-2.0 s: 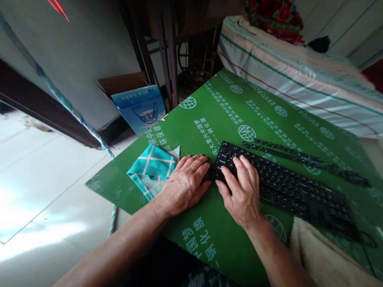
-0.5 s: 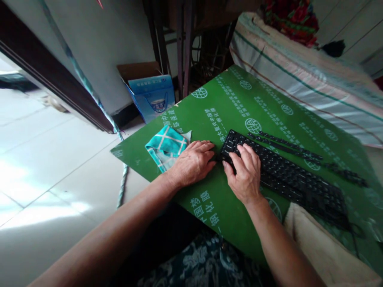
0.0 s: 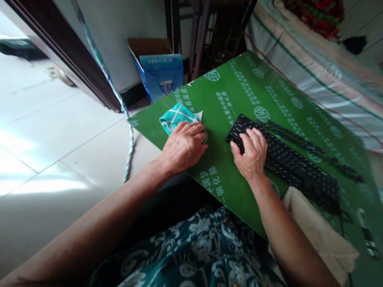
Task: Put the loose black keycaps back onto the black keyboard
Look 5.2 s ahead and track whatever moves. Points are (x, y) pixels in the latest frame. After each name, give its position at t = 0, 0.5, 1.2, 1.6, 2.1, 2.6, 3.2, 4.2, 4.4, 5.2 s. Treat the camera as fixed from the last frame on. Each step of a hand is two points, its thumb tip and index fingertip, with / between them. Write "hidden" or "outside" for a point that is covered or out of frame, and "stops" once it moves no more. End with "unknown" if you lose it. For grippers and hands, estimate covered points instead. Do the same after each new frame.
black keyboard: (282, 161) (282, 161) (282, 161) (282, 161) (282, 161) (282, 161) (287, 162) (296, 159) (297, 159) (292, 156)
left hand: (206, 146)/(207, 141) (205, 148)/(204, 146) (205, 150)/(203, 148) (205, 150)/(203, 147) (205, 150)/(203, 148) (204, 150)/(203, 148) (205, 150)/(203, 147) (205, 149)/(205, 145) stops
right hand: (232, 143)/(239, 136) (234, 144)/(239, 137) (234, 145)/(240, 138) (233, 144)/(237, 138) (233, 144)/(240, 137) (244, 154)/(253, 139) (253, 154)/(258, 158) (261, 147)/(268, 152) stops

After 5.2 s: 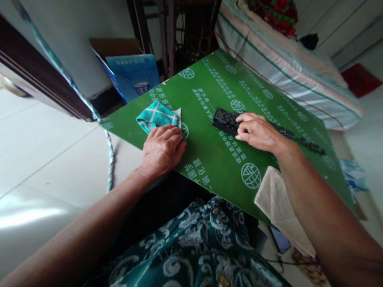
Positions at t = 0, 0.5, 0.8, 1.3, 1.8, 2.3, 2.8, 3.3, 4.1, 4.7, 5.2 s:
black keyboard: (266, 141) (268, 140) (269, 142) (265, 141) (283, 134) (283, 128) (284, 120) (288, 116) (284, 143) (265, 140) (260, 143)
left hand: (186, 143)/(185, 140) (217, 121)/(212, 118) (216, 125)/(214, 118) (210, 125)/(213, 118) (204, 121)/(211, 116) (203, 121)/(209, 117) (204, 123)/(210, 117) (203, 122)/(209, 115) (208, 120)/(213, 111) (209, 124)/(209, 114) (208, 127)/(207, 126)
right hand: (236, 136)/(242, 139) (235, 138)/(239, 140) (234, 139)/(237, 141) (258, 150)/(254, 147) (269, 143)/(262, 142) (277, 135)/(266, 145) (284, 133)/(273, 149) (290, 124)/(274, 150) (263, 149)/(256, 146) (254, 153)/(248, 149) (249, 156)/(247, 151)

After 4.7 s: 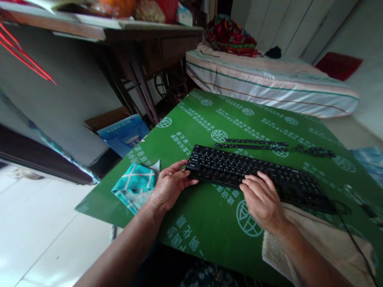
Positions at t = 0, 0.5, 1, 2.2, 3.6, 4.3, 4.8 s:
black keyboard: (254, 173) (251, 175) (249, 174) (246, 176) stops
left hand: (190, 173)/(189, 162) (191, 175)/(192, 172) (190, 176)/(187, 180) (181, 194)/(183, 184) (185, 190)/(186, 176) (183, 192)/(185, 180) (185, 195)/(187, 184)
right hand: (247, 190)/(239, 188) (245, 194)/(239, 190) (243, 195)/(240, 191) (190, 184)/(190, 174) (196, 181)/(194, 171) (197, 179)/(197, 168) (211, 177)/(209, 170)

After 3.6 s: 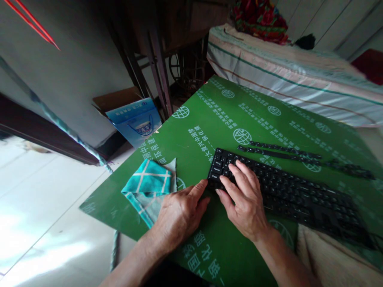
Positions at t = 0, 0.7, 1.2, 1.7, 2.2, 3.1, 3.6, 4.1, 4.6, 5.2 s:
black keycap: hidden hidden hidden hidden hidden hidden hidden (251, 140) (250, 140) (229, 178)
left hand: (206, 198)/(207, 181) (205, 201)/(207, 186) (208, 206)/(209, 192) (213, 223)/(214, 206) (213, 232)/(215, 216) (210, 226)/(212, 213) (210, 200)/(215, 194) (208, 197)/(212, 189) (209, 195)/(213, 188) (212, 201)/(214, 194)
right hand: (220, 190)/(220, 178) (223, 188)/(224, 175) (242, 189)/(239, 180) (220, 189)/(216, 179) (225, 191)/(220, 180) (250, 182)/(245, 175) (263, 146)/(258, 145) (251, 142)/(249, 142) (250, 142)/(250, 144) (234, 179)/(229, 177)

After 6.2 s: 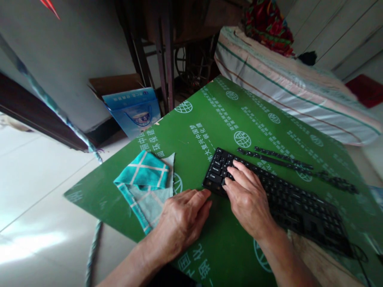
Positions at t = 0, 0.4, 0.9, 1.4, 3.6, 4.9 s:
right hand: (229, 185)/(223, 183) (227, 189)/(222, 181) (221, 192)/(221, 179) (225, 191)/(226, 180) (224, 189)/(235, 170) (223, 186)/(238, 162)

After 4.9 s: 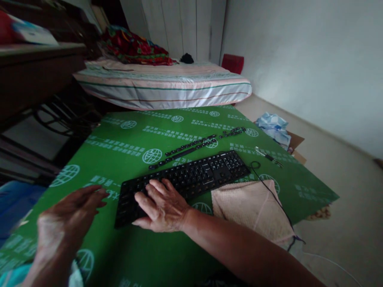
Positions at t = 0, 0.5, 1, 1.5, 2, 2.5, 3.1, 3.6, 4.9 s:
black keyboard: (187, 180) (184, 181) (182, 184) (179, 187) (178, 190) stops
black keycap: hidden hidden hidden hidden (165, 159) (169, 158) (151, 185) (148, 213) (149, 217)
left hand: (104, 188)/(104, 185) (116, 188)/(114, 184) (120, 185)/(123, 181) (118, 190)/(124, 185) (118, 193)/(125, 188) (119, 195)/(125, 188) (118, 199)/(122, 190) (123, 203)/(124, 190) (148, 214)/(136, 186)
right hand: (130, 230)/(136, 195) (131, 230)/(135, 197) (131, 230)/(135, 201) (133, 227)/(135, 203) (169, 160)/(169, 161) (170, 161)/(170, 162) (151, 185)/(151, 186) (150, 212)/(151, 213) (151, 213)/(149, 216)

